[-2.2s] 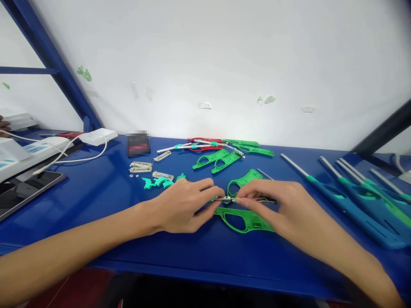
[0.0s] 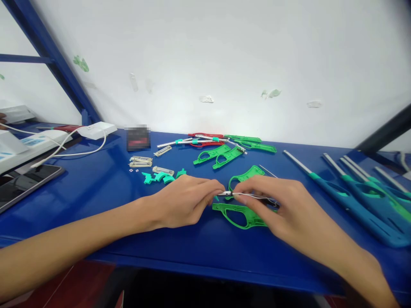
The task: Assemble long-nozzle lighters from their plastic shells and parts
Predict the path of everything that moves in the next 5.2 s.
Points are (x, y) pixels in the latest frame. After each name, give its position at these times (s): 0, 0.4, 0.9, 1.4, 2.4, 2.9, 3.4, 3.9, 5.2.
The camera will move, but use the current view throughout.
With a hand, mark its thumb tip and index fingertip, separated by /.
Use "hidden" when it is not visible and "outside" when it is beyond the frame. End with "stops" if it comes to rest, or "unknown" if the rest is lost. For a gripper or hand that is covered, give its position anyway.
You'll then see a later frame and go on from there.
metal nozzle tube with teal collar and wired igniter: (224, 193) (223, 193) (224, 195) (223, 198) (223, 198) (220, 201) (216, 205) (213, 207) (212, 205)
left hand: (212, 193)/(223, 197) (212, 193)/(223, 197) (214, 193)/(224, 199) (220, 192)/(225, 205) (222, 191)/(224, 209) (227, 191)/(223, 212) (235, 196)/(229, 219) (230, 195)/(227, 221) (230, 194)/(225, 212)
right hand: (239, 195)/(235, 201) (242, 197)/(234, 199) (240, 198)/(233, 199) (252, 201)/(234, 200) (251, 200)/(235, 201) (265, 201)/(235, 201) (271, 207)/(235, 203) (272, 203)/(238, 202) (256, 205)/(234, 200)

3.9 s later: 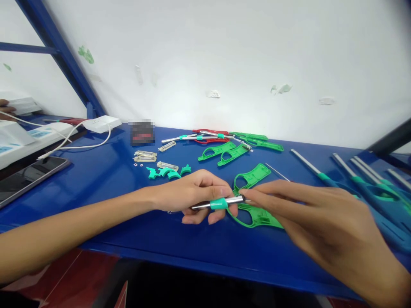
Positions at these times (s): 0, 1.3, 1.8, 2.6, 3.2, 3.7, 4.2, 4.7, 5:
left hand: (238, 192)/(234, 218) (238, 191)/(232, 209) (240, 192)/(233, 206) (241, 194)/(232, 206) (242, 200)/(226, 209) (244, 200)/(225, 212) (244, 201)/(227, 210) (243, 192)/(229, 206) (242, 194)/(233, 202)
right hand: (282, 202)/(246, 200) (264, 204)/(242, 198) (251, 199)/(241, 201) (252, 197)/(242, 204) (252, 197)/(242, 205) (253, 196)/(242, 202) (251, 194)/(244, 200) (258, 190)/(245, 193) (253, 189)/(244, 192)

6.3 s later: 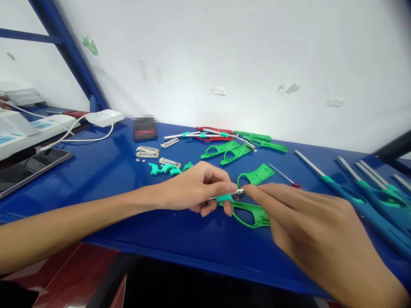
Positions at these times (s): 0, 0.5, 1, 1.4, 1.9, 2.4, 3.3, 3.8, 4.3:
left hand: (252, 198)/(232, 208) (249, 198)/(232, 206) (237, 205)/(230, 203) (236, 198)/(228, 200) (228, 200)/(225, 199) (226, 200)/(221, 196) (220, 203)/(220, 202) (221, 204)/(224, 202) (229, 204)/(223, 204)
right hand: (277, 201)/(249, 199) (259, 199)/(239, 197) (251, 199)/(237, 190) (247, 200)/(236, 201) (249, 200)/(237, 199) (246, 201)/(236, 200) (245, 206)/(231, 208) stops

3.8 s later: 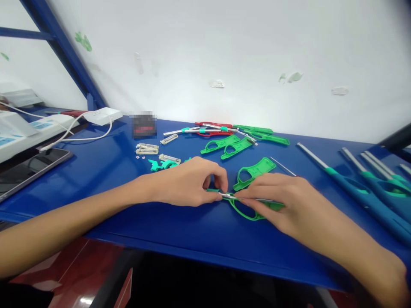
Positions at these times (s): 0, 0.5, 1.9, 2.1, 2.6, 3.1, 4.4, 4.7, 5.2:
green plastic lighter shell half: (258, 208) (259, 207) (267, 210) (267, 210) (267, 210) stops
right hand: (247, 199)/(234, 202) (250, 199)/(234, 203) (273, 196)/(257, 187) (268, 191)/(257, 190) (265, 194)/(262, 194) (277, 200)/(267, 192) (276, 213)/(266, 206) stops

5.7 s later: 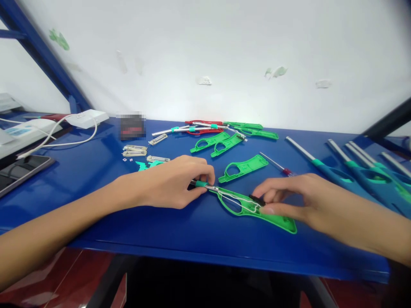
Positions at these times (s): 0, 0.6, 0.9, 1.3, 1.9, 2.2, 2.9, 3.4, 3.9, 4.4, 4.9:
metal nozzle tube with teal collar and wired igniter: (211, 187) (213, 185) (213, 184) (213, 184) (214, 176) (213, 175) (214, 179) (213, 176) (213, 177) (216, 180) (217, 181)
green plastic lighter shell half: (254, 209) (252, 204) (252, 204) (252, 204) (255, 200) (254, 200) (255, 202) stops
left hand: (205, 189)/(210, 189) (204, 184)/(209, 187) (204, 182)/(208, 186) (204, 182)/(210, 184) (207, 178)/(218, 177) (208, 180)/(217, 178) (212, 174)/(214, 180) (211, 180)/(215, 180) (211, 178)/(216, 180) (211, 181)/(219, 181) (212, 182)/(220, 181)
right hand: (261, 208)/(251, 203) (252, 215)/(250, 202) (252, 215)/(249, 201) (252, 216)/(250, 201) (257, 197)/(252, 191) (255, 197)/(250, 190) (252, 200)/(253, 200) (258, 196)/(251, 192) (257, 197)/(246, 184) (257, 198)/(245, 186) (256, 201)/(244, 187)

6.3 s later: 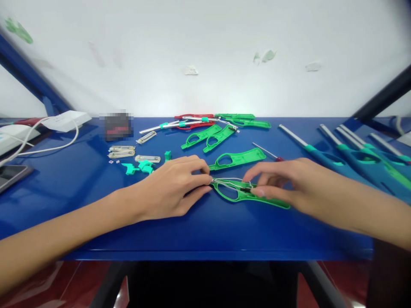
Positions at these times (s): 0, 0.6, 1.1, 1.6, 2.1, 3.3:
left hand: (210, 187)/(210, 190) (215, 190)/(220, 183) (216, 194)/(224, 191) (214, 196)/(226, 191) (212, 193)/(229, 187) (212, 196)/(229, 189)
right hand: (251, 189)/(244, 185) (244, 182)/(239, 180) (256, 189)/(252, 187) (256, 187)/(254, 190) (257, 183)/(255, 186) (252, 169)/(253, 171)

